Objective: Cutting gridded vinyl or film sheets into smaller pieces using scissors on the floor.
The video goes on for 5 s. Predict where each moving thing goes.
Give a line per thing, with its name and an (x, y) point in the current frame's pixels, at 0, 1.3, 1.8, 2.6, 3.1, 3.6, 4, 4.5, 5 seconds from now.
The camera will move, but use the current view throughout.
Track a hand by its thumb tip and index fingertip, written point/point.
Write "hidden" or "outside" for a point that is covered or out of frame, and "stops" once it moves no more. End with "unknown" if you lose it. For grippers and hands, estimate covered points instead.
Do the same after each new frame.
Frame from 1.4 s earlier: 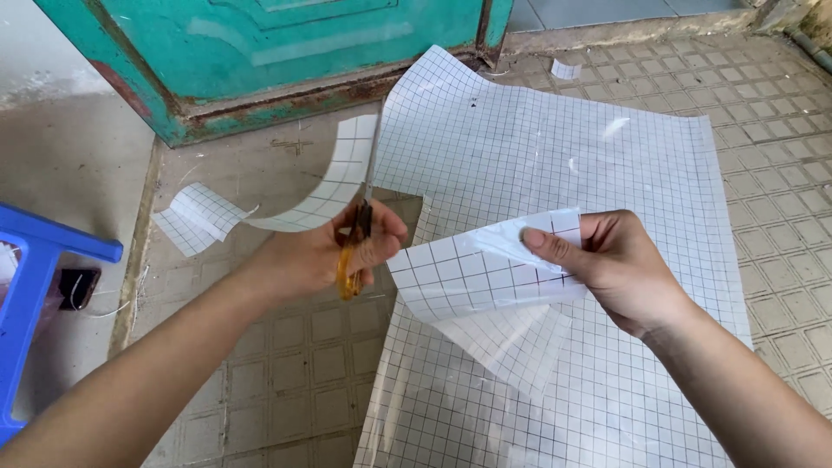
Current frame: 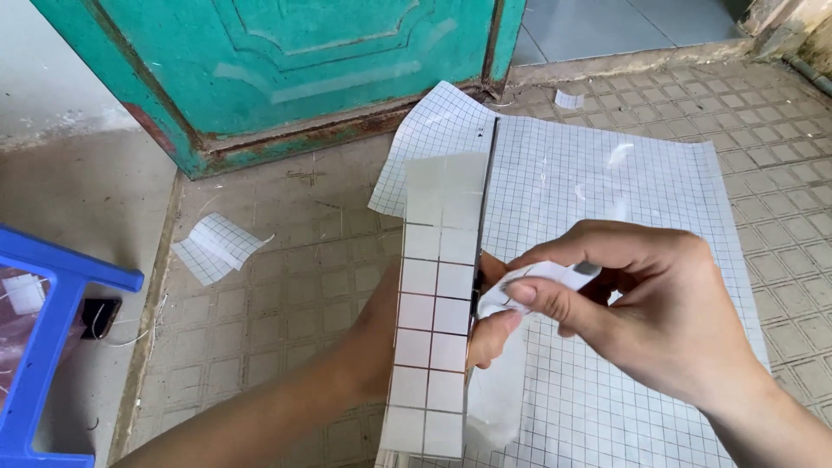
amber-handled scissors: (477, 276) (485, 303) (502, 291) (501, 291) (501, 286) (498, 284) (480, 303) (521, 374) (518, 363)
medium piece of gridded film: (517, 319) (554, 235) (542, 239) (541, 241) (543, 245) (542, 242) (605, 186) (654, 176) (640, 178)
narrow gridded film strip: (435, 309) hidden hidden hidden hidden hidden hidden (516, 291) (516, 291)
left hand: (505, 328)/(508, 303) (507, 340)/(493, 263) (518, 327)/(504, 253) (515, 329)/(505, 252) (509, 321)/(506, 249) (509, 320)/(507, 250) (524, 356)/(512, 279) (532, 428)/(535, 343) (524, 406)/(533, 333)
right hand: (517, 299)/(515, 282) (577, 232)/(567, 225) (593, 246)/(575, 236) (604, 245)/(583, 242) (602, 249)/(583, 244) (599, 248)/(580, 236) (640, 239)/(670, 244) (625, 286)/(645, 302) (617, 286)/(637, 305)

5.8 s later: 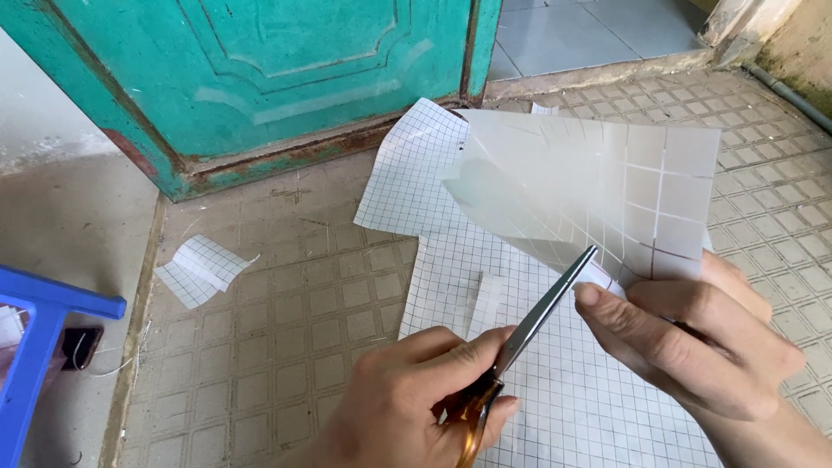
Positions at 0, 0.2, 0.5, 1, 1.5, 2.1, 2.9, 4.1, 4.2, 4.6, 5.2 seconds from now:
amber-handled scissors: (498, 368) (484, 361) (499, 362) (502, 355) (499, 356) (498, 357) (457, 351) (457, 261) (455, 259) (439, 268) (419, 252)
medium piece of gridded film: (591, 192) (593, 193) (593, 192) (586, 197) (579, 196) (578, 195) (575, 206) (548, 343) (545, 343) (549, 345) (488, 320)
left hand: (504, 411)/(512, 339) (500, 414)/(494, 330) (499, 403)/(510, 324) (493, 390)/(513, 321) (488, 394)/(510, 319) (489, 390)/(507, 322) (485, 399)/(473, 298) (508, 311)/(487, 274) (506, 309)/(484, 273) (484, 314)/(465, 282) (462, 286)/(440, 258)
right hand: (581, 288)/(601, 301) (582, 289)/(601, 303) (578, 294)/(597, 308) (570, 299)/(591, 316) (568, 294)/(585, 314) (565, 300)/(583, 314) (561, 304)/(580, 308) (550, 289)/(552, 297) (551, 289)/(550, 294) (562, 267)/(562, 277) (552, 293)/(565, 249)

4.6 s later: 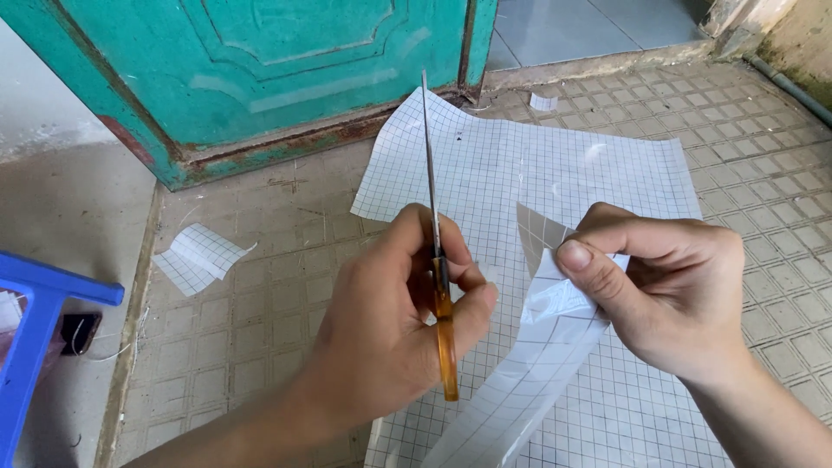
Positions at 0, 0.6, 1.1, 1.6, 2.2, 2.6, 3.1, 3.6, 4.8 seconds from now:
amber-handled scissors: (438, 260) (418, 245) (352, 207) (308, 193) (383, 319) (391, 319) (314, 263) (355, 285) (353, 304)
medium piece of gridded film: (549, 338) hidden (431, 268) (459, 269) (538, 266) (616, 317) (553, 359) (586, 320) (420, 336)
large gridded film sheet: (516, 279) (516, 279) (516, 279) (516, 279) (516, 279) (531, 295) (481, 286) (488, 289) (435, 304)
left hand: (483, 307)/(464, 275) (462, 279)/(439, 250) (404, 237)/(376, 217) (370, 204)/(331, 195) (404, 336)/(385, 318) (391, 330)/(386, 312) (297, 279)/(303, 266) (351, 311)/(350, 291) (348, 322)/(343, 316)
right hand: (563, 260)/(562, 270) (553, 286)/(567, 242) (546, 251)/(546, 197) (484, 293)/(482, 281) (553, 233)/(554, 242) (668, 289)/(683, 303) (611, 344)/(612, 364) (643, 299)/(647, 316) (480, 291)/(484, 308)

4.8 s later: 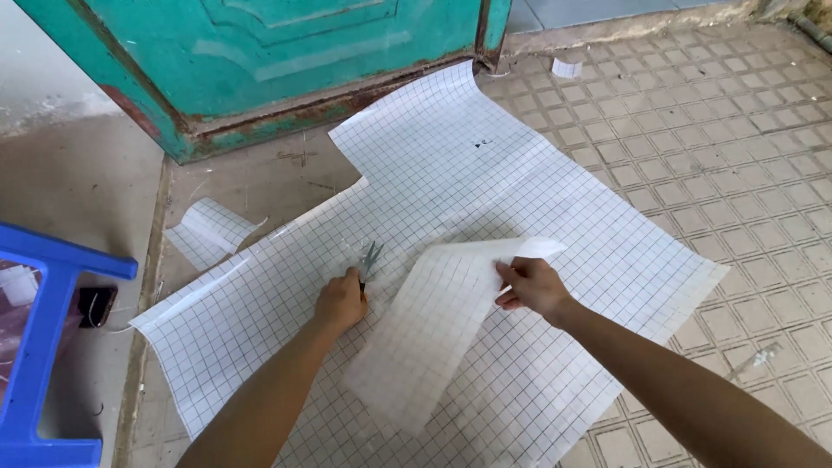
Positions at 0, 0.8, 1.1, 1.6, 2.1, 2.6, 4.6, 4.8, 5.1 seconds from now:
amber-handled scissors: (364, 276) (363, 296) (391, 324) (430, 423) (407, 399) (424, 345) (327, 407) (289, 358) (277, 360)
medium piece of gridded film: (435, 319) (438, 299) (438, 299) (438, 299) (438, 299) (438, 299) (438, 299) (418, 275) (367, 268)
large gridded film sheet: (449, 279) (434, 303) (420, 312) (402, 271) (397, 272) (410, 258) hidden hidden hidden
narrow gridded film strip: (386, 264) (378, 279) (417, 299) (453, 399) (427, 407) (458, 349) hidden hidden hidden
small gridded film scrap: hidden hidden hidden outside outside (495, 320) hidden hidden hidden
left hand: (359, 294)/(354, 288) (355, 311)/(355, 298) (408, 349)/(402, 328) (425, 456)/(429, 431) (410, 438)/(408, 411) (450, 375)/(435, 348) (349, 439)/(327, 405) (318, 345)/(279, 361) (304, 352)/(293, 357)
right hand: (496, 266)/(498, 283) outside (501, 467)/outside (488, 408)/(483, 368) outside (483, 343)/(470, 337) unknown

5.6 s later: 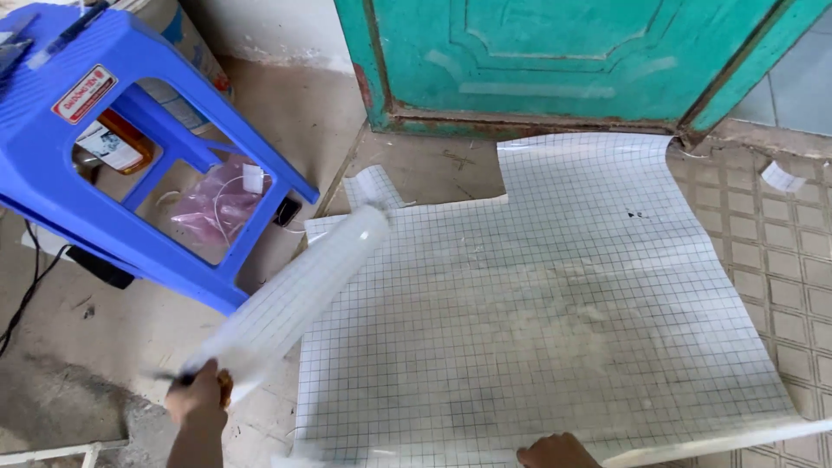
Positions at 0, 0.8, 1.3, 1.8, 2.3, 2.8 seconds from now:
amber-handled scissors: (185, 378) (454, 391) (435, 371) (455, 382) (459, 377) (467, 357)
medium piece of gridded film: (293, 296) (285, 371) stops
large gridded film sheet: (539, 319) (542, 311) (526, 303) (545, 334) (534, 336) (527, 320)
left hand: (206, 364)/(205, 372) (461, 421)/(445, 397) (443, 405)/(431, 355) (453, 440)/(454, 352) (461, 400)/(451, 357) (461, 385)/(466, 352)
right hand: (525, 466)/outside (511, 360)/(504, 351) (546, 410)/(520, 378) (552, 411)/(530, 398) outside/(513, 400) (539, 378)/(515, 337)

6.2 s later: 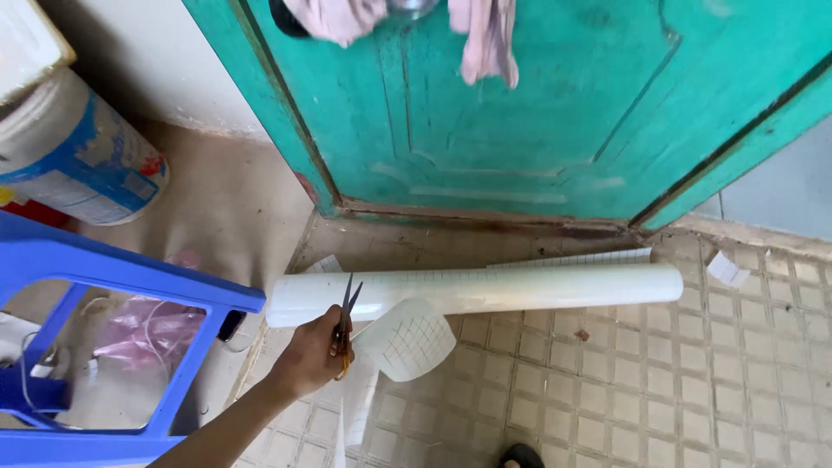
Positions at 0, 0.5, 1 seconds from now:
amber-handled scissors: (343, 325) (230, 384) (156, 326)
medium piece of gridded film: (390, 348) (329, 389) (220, 385)
left hand: (346, 358)/(346, 337) (226, 404)/(234, 372) (143, 399)/(140, 354)

